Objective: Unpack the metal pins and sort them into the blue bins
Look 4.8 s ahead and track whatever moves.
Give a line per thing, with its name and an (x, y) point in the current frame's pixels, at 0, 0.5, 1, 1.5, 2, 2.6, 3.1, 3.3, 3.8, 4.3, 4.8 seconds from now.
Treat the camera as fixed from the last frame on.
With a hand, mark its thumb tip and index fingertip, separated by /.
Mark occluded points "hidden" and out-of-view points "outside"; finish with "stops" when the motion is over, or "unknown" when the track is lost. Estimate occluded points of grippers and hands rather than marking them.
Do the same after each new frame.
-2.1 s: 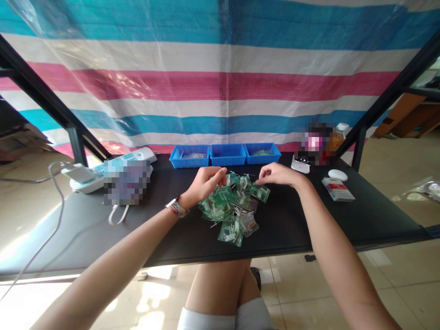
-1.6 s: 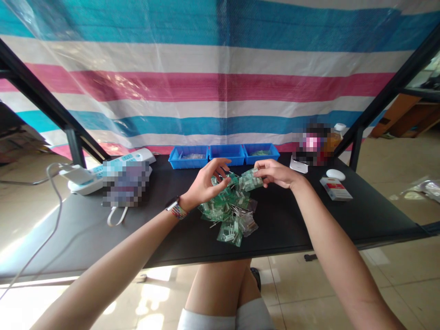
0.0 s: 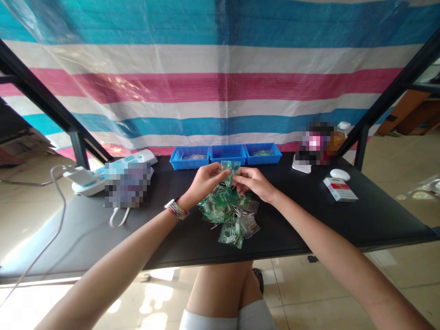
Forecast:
green plastic pin bag: (231, 171) (260, 153) (260, 153) (260, 153) (260, 153) (260, 153) (260, 153) (260, 153) hidden hidden hidden
green plastic pin bag: (244, 184) (244, 184) (244, 184) (237, 176) (230, 175) (232, 176) (231, 171) (236, 162) (262, 152) stops
left hand: (231, 171)/(218, 180) (225, 168)/(225, 178) (227, 173)/(225, 182) (233, 179)/(237, 173) (226, 167)/(222, 174) (226, 174)/(232, 166) (230, 170)/(223, 179) (225, 167)/(226, 179) (225, 172)/(227, 179) (219, 181)/(230, 174) (226, 177)/(236, 166)
right hand: (230, 179)/(236, 181) (261, 154)/(263, 163) (245, 179)/(245, 175) (245, 172)/(243, 169) (238, 178)/(230, 166) (236, 171)/(234, 169) (233, 175)/(236, 178) (240, 164)/(242, 168) (256, 164)/(256, 170) (238, 176)/(233, 178) (238, 168)/(237, 170)

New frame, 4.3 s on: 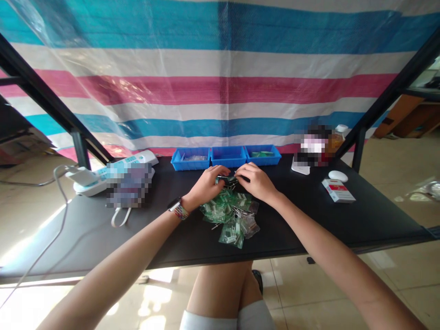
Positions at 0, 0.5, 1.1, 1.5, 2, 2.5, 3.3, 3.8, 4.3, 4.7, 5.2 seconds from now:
green plastic pin bag: (230, 182) (234, 175) (233, 172) (233, 172) (232, 175) (239, 163) (262, 153) stops
green plastic pin bag: hidden hidden hidden hidden hidden (243, 200) (241, 198) (241, 182) (232, 170) (229, 171) (234, 169)
left hand: (220, 182)/(231, 175) (227, 178)/(237, 167) (227, 172)/(229, 169) (229, 175)/(233, 173) (232, 175)/(230, 167) (226, 168)/(225, 162) (224, 181)/(230, 177) (225, 179)/(232, 170) (230, 170)/(227, 178) (230, 168)/(225, 182) (223, 174)/(232, 165)
right hand: (238, 177)/(234, 179) (239, 169)/(238, 172) (235, 174)/(236, 167) (239, 169)/(235, 171) (235, 175)/(240, 177) (246, 165)/(249, 164) (241, 211)/(238, 196) (244, 181)/(245, 185) (239, 168)/(238, 176) (239, 182)/(229, 165) (239, 169)/(238, 171)

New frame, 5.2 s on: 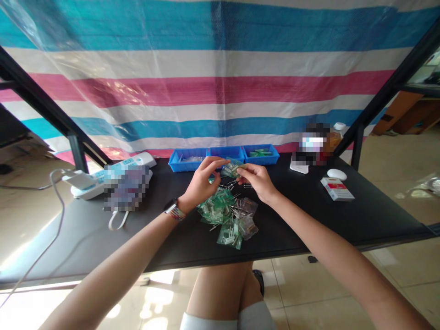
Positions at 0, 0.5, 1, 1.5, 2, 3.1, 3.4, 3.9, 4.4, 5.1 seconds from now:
green plastic pin bag: (231, 170) (228, 170) (258, 153) (258, 153) (258, 153) (258, 153) (258, 153) (258, 153) (258, 153) hidden
clear plastic pin bag: (248, 206) (248, 206) (248, 206) (248, 206) (247, 207) (248, 201) (225, 184) (223, 177) (216, 173) (189, 157)
left hand: (220, 174)/(229, 166) (227, 173)/(217, 181) (225, 172)/(227, 179) (226, 183)/(231, 182) (226, 185)/(233, 185) (215, 181)/(222, 178) (226, 191)/(230, 183) (220, 180)/(222, 167) (216, 174)/(218, 174) (188, 156)/(183, 149)
right hand: (235, 170)/(235, 172) (232, 176)/(235, 177) (256, 155)/(256, 159) (248, 178)/(247, 177) (239, 200)/(239, 197) (251, 201)/(252, 196) (230, 186)/(230, 176) (225, 179)/(229, 183) (227, 181)/(229, 187) (254, 205)/(252, 200)

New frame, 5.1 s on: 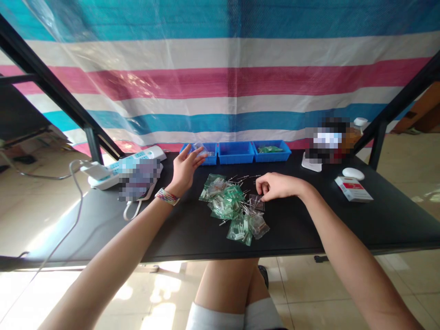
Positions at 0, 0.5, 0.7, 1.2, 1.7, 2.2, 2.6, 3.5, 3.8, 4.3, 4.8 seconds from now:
clear plastic pin bag: (256, 203) (258, 201) (258, 195) (242, 173) (236, 172) (238, 173) (217, 152) (200, 153) stops
metal pin: hidden hidden hidden hidden (277, 228) (277, 228) (277, 228) (277, 219) (269, 210) hidden hidden
left hand: (198, 150)/(193, 143) (201, 155)/(199, 148) (202, 155)/(201, 149) (230, 179)/(234, 166) (233, 173)/(234, 168) (233, 176)/(235, 174) (215, 155)/(213, 155) (244, 205)/(252, 193) (245, 208)/(252, 195) (245, 204)/(247, 192) (244, 196)/(246, 190)
right hand: (263, 202)/(262, 196) (265, 201)/(265, 198) (264, 194)/(268, 193) (247, 175)/(252, 175) (238, 177)/(239, 170) (242, 172)/(240, 165) (242, 173)/(238, 169) (286, 224)/(281, 229) (273, 211)/(270, 213) (249, 194)/(245, 197) (263, 231)/(254, 221)

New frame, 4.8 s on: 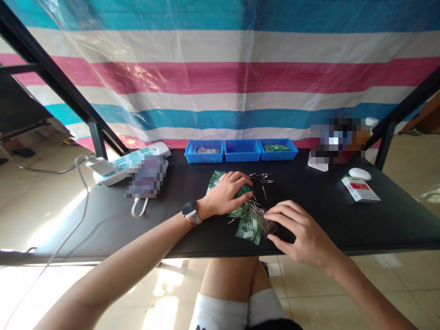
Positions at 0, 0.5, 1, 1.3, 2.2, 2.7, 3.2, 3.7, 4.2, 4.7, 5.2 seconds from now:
clear plastic pin bag: (269, 225) (271, 203) (239, 168) (237, 166) (217, 149) (210, 151) stops
green plastic pin bag: hidden hidden hidden hidden (242, 189) (240, 185) (242, 175) (241, 173) (237, 166) (285, 133) (272, 149)
left hand: (253, 195)/(254, 188) (250, 191)/(255, 180) (240, 173)/(238, 169) (240, 170)/(237, 175) (215, 151)/(212, 149) (209, 153)/(207, 143) (238, 175)/(241, 172) (234, 169)/(232, 175) (238, 170)/(232, 174) (224, 170)/(230, 172) (219, 175)/(221, 174)
right hand: (272, 229)/(264, 220) (279, 207)/(272, 207) (243, 163)/(239, 160) (245, 176)/(239, 161) (244, 183)/(242, 179) (247, 180)/(243, 183) (248, 165)/(242, 166) (245, 171)/(243, 164) (244, 169)/(242, 172) (281, 140)/(280, 138) (271, 151)/(268, 150)

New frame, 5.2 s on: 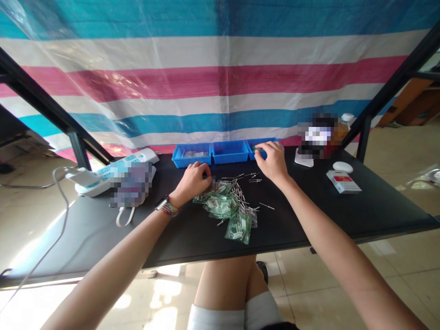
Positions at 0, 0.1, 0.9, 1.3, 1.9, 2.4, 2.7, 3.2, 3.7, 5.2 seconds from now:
green plastic pin bag: (257, 148) (258, 148) (266, 145) (266, 145) (266, 145) hidden hidden hidden hidden hidden
green plastic pin bag: (204, 191) (205, 188) (221, 168) (235, 167) (225, 165) (256, 138) (261, 146) (263, 146) stops
clear plastic pin bag: hidden hidden hidden hidden hidden hidden (211, 184) (212, 179) (223, 181) (209, 154)
left hand: (209, 178)/(210, 177) (207, 175)/(208, 175) (217, 164)/(219, 165) (224, 174)/(228, 158) unknown
right hand: (257, 151)/(255, 150) (256, 152)/(253, 151) (229, 172)/(226, 175) (235, 162)/(234, 167) (233, 163)/(230, 167) (261, 142)/(259, 143) (263, 148)/(263, 149) (251, 155)/(246, 154) (231, 175)/(224, 177) (226, 179)/(222, 179)

